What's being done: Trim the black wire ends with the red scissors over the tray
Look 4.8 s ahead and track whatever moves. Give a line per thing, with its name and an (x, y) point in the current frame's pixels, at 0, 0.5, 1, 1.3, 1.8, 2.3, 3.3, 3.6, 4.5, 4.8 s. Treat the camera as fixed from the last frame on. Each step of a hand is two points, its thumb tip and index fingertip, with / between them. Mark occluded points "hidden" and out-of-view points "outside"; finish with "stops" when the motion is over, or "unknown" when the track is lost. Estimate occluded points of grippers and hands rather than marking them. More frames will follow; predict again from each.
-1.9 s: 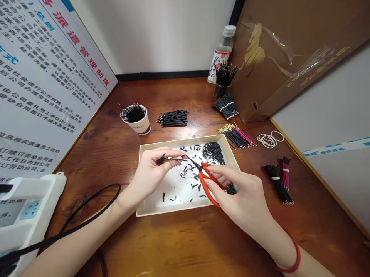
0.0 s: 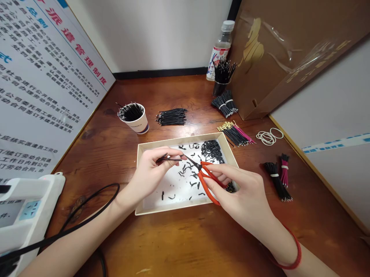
left hand: (177, 160)/(186, 158) (178, 160)/(185, 158) (177, 160)/(185, 160) (179, 159)/(185, 160) (178, 159)/(185, 161) (179, 158)/(185, 162) (179, 159)/(184, 163) (179, 159)/(184, 164) stops

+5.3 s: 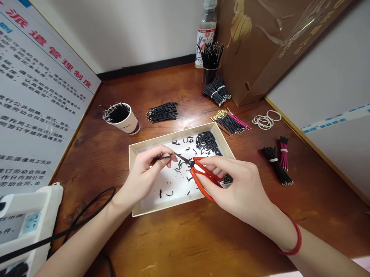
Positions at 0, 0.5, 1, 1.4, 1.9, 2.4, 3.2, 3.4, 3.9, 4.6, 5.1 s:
red-handled scissors: (200, 170) (199, 170) (200, 170) (201, 170) (200, 171) (200, 170) (198, 161) (198, 154) (198, 171) stops
left hand: (171, 154)/(176, 162) (171, 154)/(175, 162) (171, 155)/(175, 163) (171, 154)/(175, 163) (171, 154)/(176, 162) (171, 155)/(176, 163) (170, 152)/(176, 161) (169, 151)/(174, 153) (168, 151)/(174, 154) (168, 151)/(173, 154) (169, 149)/(172, 160)
right hand: (198, 172)/(196, 170) (199, 173)/(195, 170) (198, 171)/(194, 168) (198, 173)/(196, 168) (198, 172)/(195, 170) (198, 172)/(195, 170) (199, 161)/(204, 164) (199, 157)/(205, 158) (199, 170)/(195, 167) (196, 171)/(194, 169) (195, 172)/(195, 170)

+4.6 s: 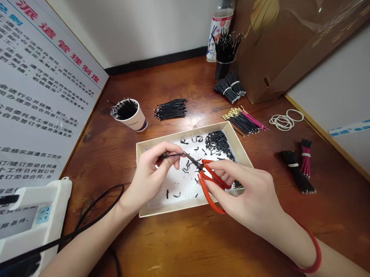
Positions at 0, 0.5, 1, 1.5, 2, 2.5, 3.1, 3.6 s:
left hand: (178, 152)/(183, 156) (179, 150)/(182, 162) stops

